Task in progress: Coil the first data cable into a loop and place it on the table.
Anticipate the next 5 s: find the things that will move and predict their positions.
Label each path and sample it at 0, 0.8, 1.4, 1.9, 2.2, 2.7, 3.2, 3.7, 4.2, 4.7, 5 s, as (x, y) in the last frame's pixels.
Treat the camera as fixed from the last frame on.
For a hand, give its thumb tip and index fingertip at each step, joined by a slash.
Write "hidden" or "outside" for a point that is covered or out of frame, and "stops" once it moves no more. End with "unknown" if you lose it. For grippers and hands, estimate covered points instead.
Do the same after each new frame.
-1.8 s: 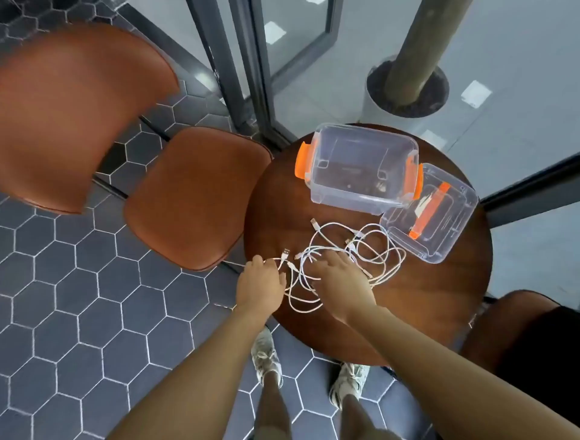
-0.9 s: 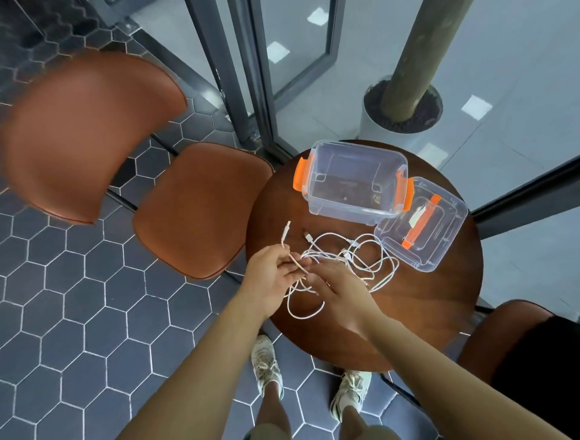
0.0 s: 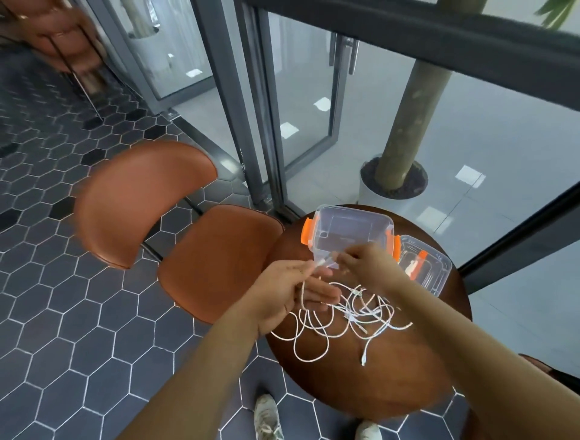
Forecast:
white data cable: (304, 286) (282, 261) (290, 253) (262, 258) (262, 257) (286, 251) (288, 273) (303, 303) (293, 294) (265, 279) (250, 266)
left hand: (311, 260)/(329, 276) (251, 223)/(264, 223) (245, 215)/(261, 216) (189, 212)/(198, 217) (192, 220)/(199, 224) (257, 205)/(274, 208) (303, 241)/(313, 264) (300, 275)/(321, 284) (274, 260)/(283, 264) (227, 242)/(231, 244) (179, 236)/(179, 232)
right hand: (333, 252)/(343, 273) (319, 292)/(334, 302) (343, 277)/(338, 279) (378, 333)/(367, 279) (389, 336)/(353, 311) (309, 264)/(299, 277) (323, 260)/(331, 273) (310, 286)/(315, 286) (330, 330)/(339, 337) (359, 298)/(356, 284) (365, 288)/(362, 285)

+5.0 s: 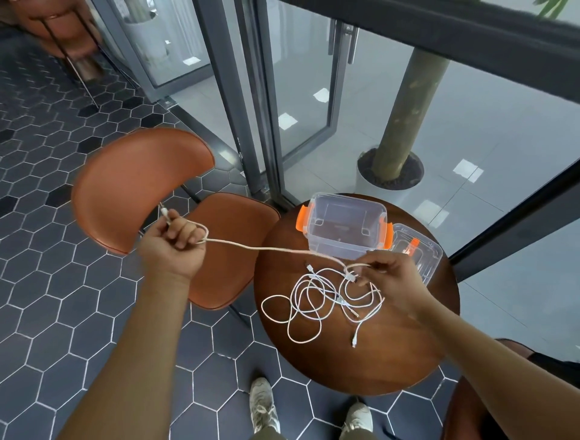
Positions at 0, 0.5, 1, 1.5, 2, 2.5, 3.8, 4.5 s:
white data cable: (245, 247) (243, 265) (269, 255) (293, 285) (291, 267) (292, 264) (304, 255) (310, 261)
left hand: (175, 217)/(175, 212) (209, 231)/(216, 232) (251, 224)/(266, 226) (311, 268)/(311, 288) (287, 246)/(307, 252) (289, 236)/(295, 238) (304, 238)/(315, 234) (314, 246)/(324, 241)
right hand: (355, 270)/(352, 267) (357, 281)/(352, 268) (302, 276)/(303, 291) (326, 257)/(327, 263) (308, 251)/(305, 263) (316, 278)/(317, 280) (330, 253)/(322, 259) (321, 268)/(314, 257)

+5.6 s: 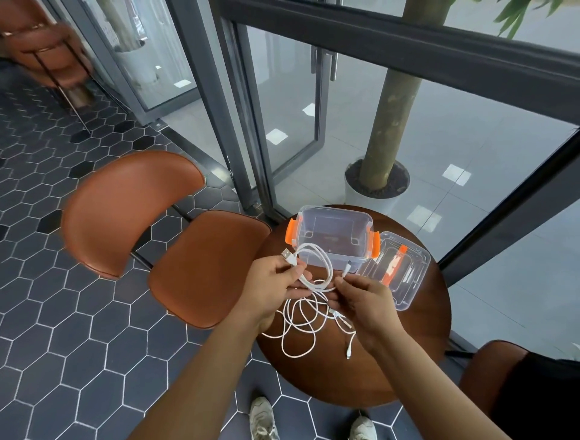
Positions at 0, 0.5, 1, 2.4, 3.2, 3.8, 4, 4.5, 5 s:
white data cable: (313, 267) (321, 280) (316, 284) (320, 288) (320, 292) (321, 300) (324, 299) (321, 301) (307, 301)
left hand: (299, 268)/(306, 269) (310, 282)/(313, 284) (307, 287)/(301, 298) (307, 293)/(301, 301) (324, 283)/(325, 279) (320, 294)/(309, 301) (322, 295)/(318, 295) (313, 298)/(312, 289) (297, 301)/(297, 294)
right hand: (336, 282)/(329, 282) (326, 289)/(319, 284) (323, 280)/(324, 273) (327, 285)/(335, 285) (328, 284)/(323, 277) (324, 291)/(326, 285) (329, 289)/(330, 275) (323, 302)/(323, 282) (312, 299)/(311, 287)

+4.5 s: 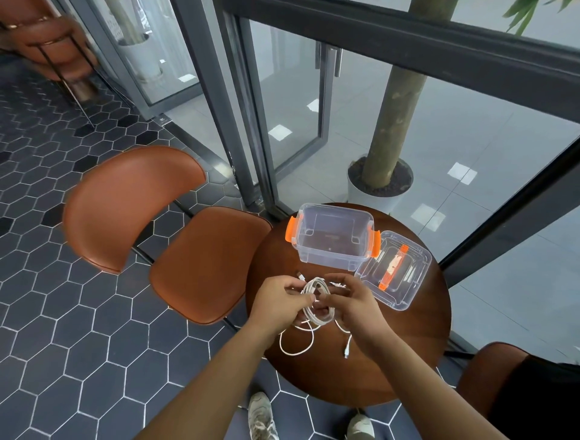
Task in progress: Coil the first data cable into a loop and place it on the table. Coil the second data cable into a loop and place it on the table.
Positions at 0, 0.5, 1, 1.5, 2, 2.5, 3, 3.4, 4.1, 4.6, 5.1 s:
white data cable: (318, 300) (305, 299) (272, 270) stops
white data cable: (303, 317) (303, 317) (303, 317) (303, 317) (303, 317) (303, 317) (303, 317) (303, 317) (315, 307) (334, 296) (318, 293)
left hand: (311, 297)/(310, 288) (295, 299)/(295, 292) (267, 276)/(268, 269) (269, 273)/(269, 268) (270, 274)/(269, 267) (267, 266)/(269, 262) (263, 273)/(265, 266) (271, 294)/(275, 289) (290, 309)/(295, 310) (321, 268)/(330, 280) (301, 253)/(315, 255)
right hand: (321, 302)/(321, 281) (310, 298)/(310, 286) (282, 276)/(281, 269) (283, 274)/(283, 268) (281, 271)/(282, 267) (284, 266)/(284, 265) (289, 271)/(286, 268) (310, 285)/(307, 282) (330, 314)/(326, 312) (342, 308)/(330, 295) (343, 307)/(332, 304)

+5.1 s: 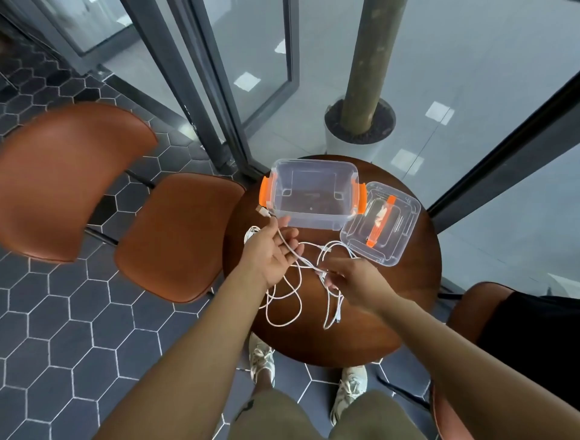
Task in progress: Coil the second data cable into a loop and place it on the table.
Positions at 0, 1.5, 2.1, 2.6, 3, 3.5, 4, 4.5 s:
white data cable: (302, 260) (256, 272) (265, 283) (257, 265) (257, 255) (256, 250) (271, 276) (254, 257)
left hand: (277, 220)/(294, 221) (239, 236)/(251, 240) (272, 257)/(285, 280) (250, 238)/(276, 238) (237, 220)/(257, 216) (243, 222)/(274, 218) (286, 269)/(293, 276) (255, 232)/(272, 234)
right hand: (330, 275)/(318, 273) (277, 297)/(280, 300) (287, 250)/(298, 247) (266, 256)/(253, 251) (284, 275)/(288, 288) (296, 287)/(304, 297) (290, 222)/(279, 225) (273, 256)/(256, 249)

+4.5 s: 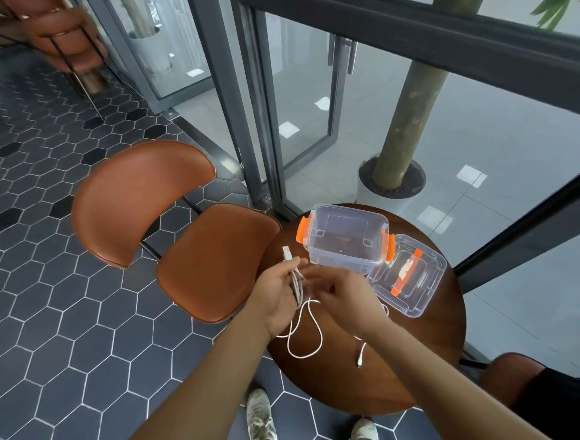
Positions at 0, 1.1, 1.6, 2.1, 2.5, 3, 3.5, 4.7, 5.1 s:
white data cable: (296, 283) (312, 286) (320, 294) (307, 266) (313, 270) (319, 286) (325, 277) (338, 259) (336, 248)
left hand: (301, 262)/(314, 265) (267, 235)/(342, 259) (300, 243)/(340, 280) (273, 231)/(322, 242) (276, 233)/(334, 245) (324, 269)/(337, 270) (339, 269)/(349, 280) (321, 252)/(327, 253) (317, 245)/(327, 248)
right hand: (312, 284)/(299, 276) (343, 292)/(341, 299) (324, 246)/(319, 250) (320, 298)/(325, 297) (335, 304)/(319, 295) (332, 289)/(319, 280) (337, 287)/(330, 271) (358, 265)/(357, 262) (375, 278)/(372, 274)

